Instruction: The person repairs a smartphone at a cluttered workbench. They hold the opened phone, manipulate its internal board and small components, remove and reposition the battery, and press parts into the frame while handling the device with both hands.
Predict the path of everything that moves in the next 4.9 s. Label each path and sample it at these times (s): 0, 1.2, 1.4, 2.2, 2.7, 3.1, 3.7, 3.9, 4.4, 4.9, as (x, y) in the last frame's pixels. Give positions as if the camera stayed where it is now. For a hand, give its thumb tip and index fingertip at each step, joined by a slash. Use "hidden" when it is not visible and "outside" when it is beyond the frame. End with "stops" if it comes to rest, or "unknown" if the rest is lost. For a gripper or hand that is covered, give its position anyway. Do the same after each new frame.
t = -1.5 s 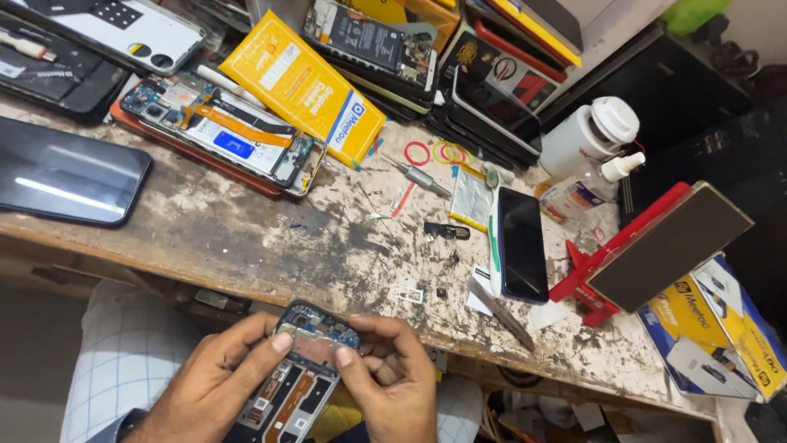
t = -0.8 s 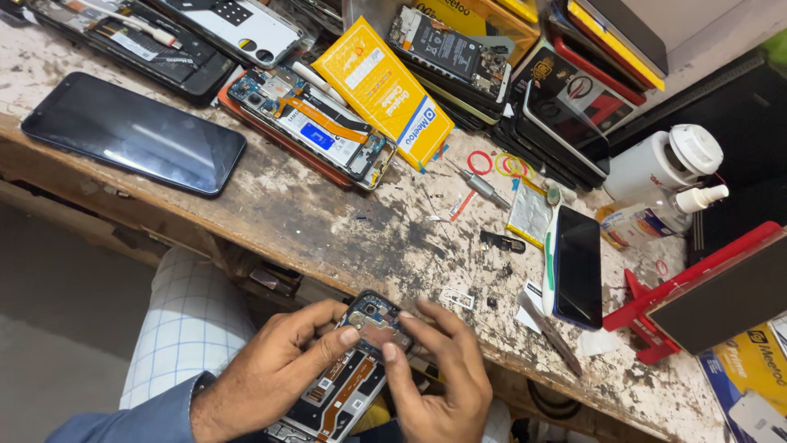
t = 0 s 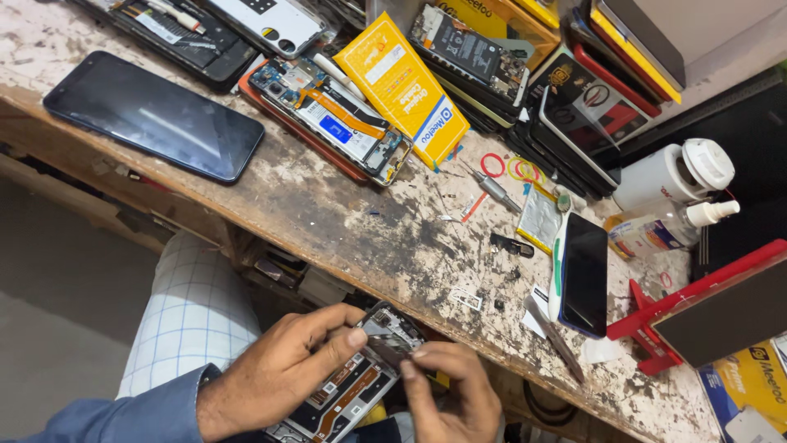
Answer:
opened smartphone frame with orange flex cable: (348, 389) (345, 377) (346, 381) (343, 376) (341, 375) (340, 374) (345, 367) (345, 368) (344, 370) (340, 372)
blue motherboard with copper shield: (391, 348) (398, 341) (395, 342) (390, 325) (382, 324) (381, 323) (382, 325) stops
left hand: (361, 337)/(369, 340) (372, 325)/(366, 338) (368, 331)/(376, 323) (366, 347)/(376, 304) (361, 348)/(372, 303) (364, 344)/(376, 309) (357, 336)/(364, 314) (356, 335)/(367, 318) stops
right hand: (408, 365)/(422, 357) (423, 349)/(435, 327) (418, 342)/(418, 324) (389, 356)/(403, 310) (381, 356)/(394, 313) (380, 358)/(392, 316) (411, 351)/(416, 326) (408, 351)/(416, 327) (410, 342)/(411, 322) (397, 362)/(406, 323)

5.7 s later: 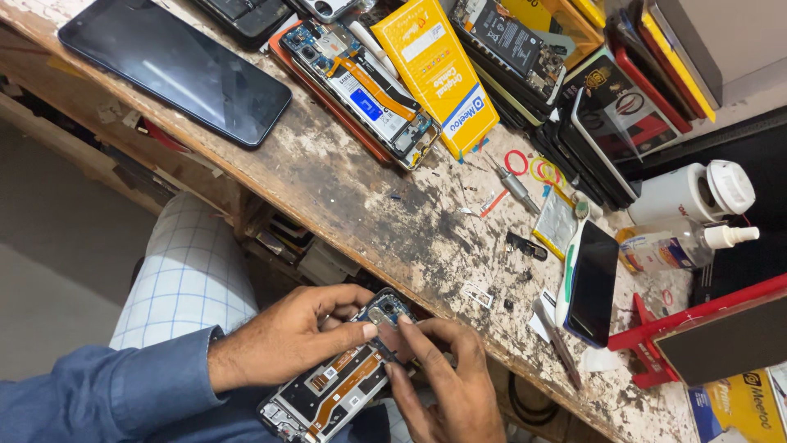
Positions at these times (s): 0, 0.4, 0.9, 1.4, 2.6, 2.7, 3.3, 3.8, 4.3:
left hand: (371, 332)/(389, 317) (365, 333)/(376, 310) (362, 341)/(374, 320) (356, 356)/(376, 320) (353, 363)/(371, 317) (354, 365)/(370, 319) (354, 368)/(369, 315) (352, 369)/(369, 323) (356, 371)/(374, 325)
right hand: (395, 369)/(404, 319) (387, 360)/(390, 313) (386, 360)/(381, 317) (385, 367)/(388, 323) (385, 369)/(388, 332) stops

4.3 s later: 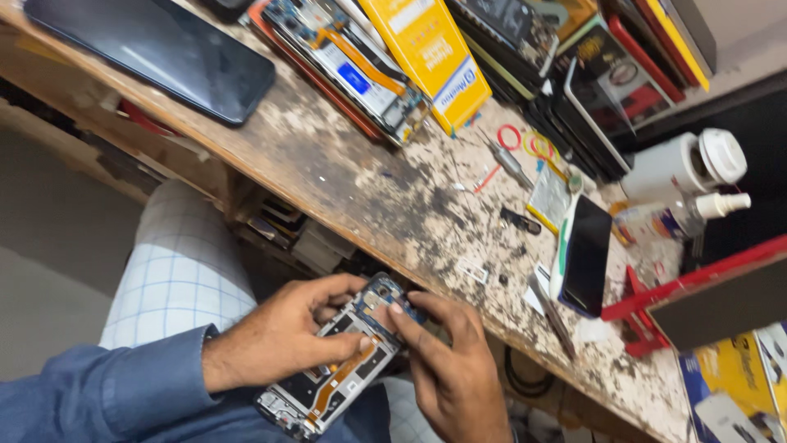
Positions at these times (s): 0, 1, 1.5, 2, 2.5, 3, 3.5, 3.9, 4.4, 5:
blue motherboard with copper shield: (386, 309) (381, 312) (377, 311) (375, 308) stops
left hand: (365, 346)/(380, 300) (368, 349)/(381, 306) (363, 348)/(378, 297) (362, 346)/(377, 301) (358, 319)/(367, 299) (356, 313)/(377, 268) (357, 313)/(382, 268) (356, 314)/(377, 264) (357, 326)/(372, 266) (354, 312)/(369, 269)
right hand: (413, 348)/(396, 309) (404, 341)/(394, 306) (402, 339)/(394, 307) (397, 341)/(386, 307) (382, 341)/(383, 304) (381, 343)/(384, 309) (383, 344)/(387, 307) (379, 345)/(385, 297) (379, 344)/(377, 307) (380, 348)/(378, 312)

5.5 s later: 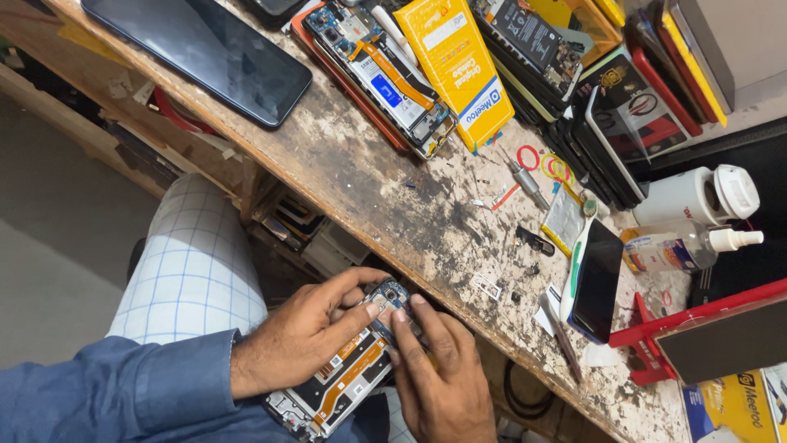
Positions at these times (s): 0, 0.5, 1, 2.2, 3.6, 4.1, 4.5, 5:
opened smartphone frame with orange flex cable: (342, 361) (346, 363) (348, 363) (342, 366) (353, 367) (356, 368) stops
blue motherboard with copper shield: (386, 313) (394, 318) (394, 317) (391, 322) (398, 328) (401, 331) (402, 331) (402, 323)
left hand: (372, 309)/(388, 282) (368, 311)/(387, 280) (368, 312)/(384, 283) (362, 310)/(380, 285) (384, 300)/(381, 308) (382, 302)/(394, 311) (386, 303)/(384, 309) (375, 327)/(391, 296)
right hand: (393, 353)/(396, 315) (433, 338)/(438, 311) (433, 334)/(435, 309) (417, 335)/(418, 308) (405, 346)/(418, 314) (408, 348)/(422, 314) (409, 351)/(425, 317) (415, 342)/(423, 310)

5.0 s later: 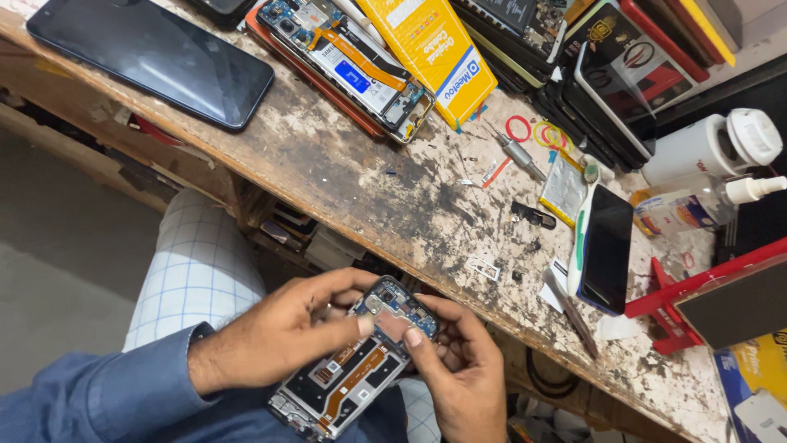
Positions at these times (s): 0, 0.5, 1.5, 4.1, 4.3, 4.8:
opened smartphone frame with orange flex cable: (353, 359) (354, 361) (355, 363) (386, 253) (395, 259) (409, 297)
blue motherboard with copper shield: (395, 315) (392, 316) (392, 317) (416, 200) (423, 206) (447, 252)
left hand: (363, 322)/(381, 288) (365, 326)/(383, 293) (361, 329)/(378, 292) (385, 213)/(398, 182) (393, 222)/(409, 192) (405, 269)/(431, 236)

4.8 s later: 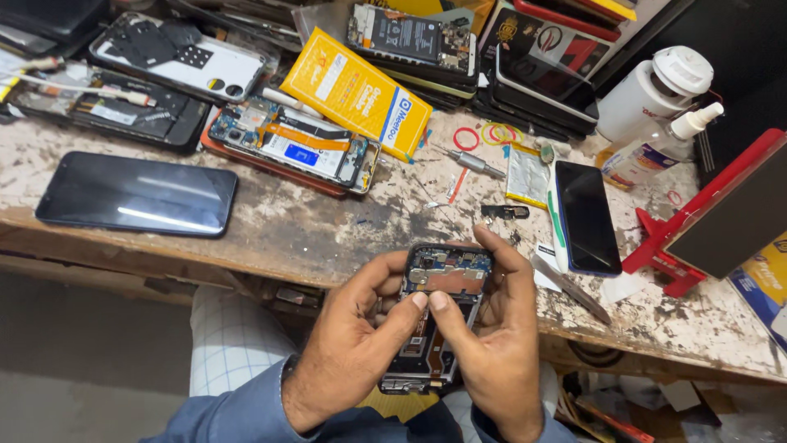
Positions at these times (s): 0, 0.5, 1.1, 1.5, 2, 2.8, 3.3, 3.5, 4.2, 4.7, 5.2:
opened smartphone frame with orange flex cable: (430, 320) (429, 328) (428, 332) (429, 332) (425, 331) (412, 332) (366, 311) (348, 282) (339, 293) (321, 292) (316, 287)
blue motherboard with copper shield: (449, 273) (446, 282) (444, 283) (444, 282) (435, 280) (420, 280) (361, 257) (330, 226) (323, 235) (302, 233) (295, 229)
silver battery with yellow edges: (528, 175) (528, 175) (528, 175) (528, 175) (528, 175) (528, 175) (528, 175) (528, 175) (517, 161) (551, 145) (565, 156)
left hand: (419, 300)/(432, 264) (414, 317)/(430, 272) (411, 322)/(429, 277) (412, 322)/(429, 276) (406, 324)/(418, 276) (392, 325)/(405, 277) (334, 298)/(340, 259) (307, 268)/(312, 235) (297, 277)/(305, 243) (277, 276)/(290, 238) (269, 271)/(281, 233)
right hand: (435, 297)/(479, 230) (435, 302)/(474, 233) (432, 305)/(468, 234) (432, 304)/(468, 235) (426, 304)/(462, 236) (431, 300)/(447, 240) (462, 256)/(472, 215) (521, 190)/(531, 190) (500, 172)/(551, 143) (557, 146)/(553, 131) (578, 137)/(573, 130)

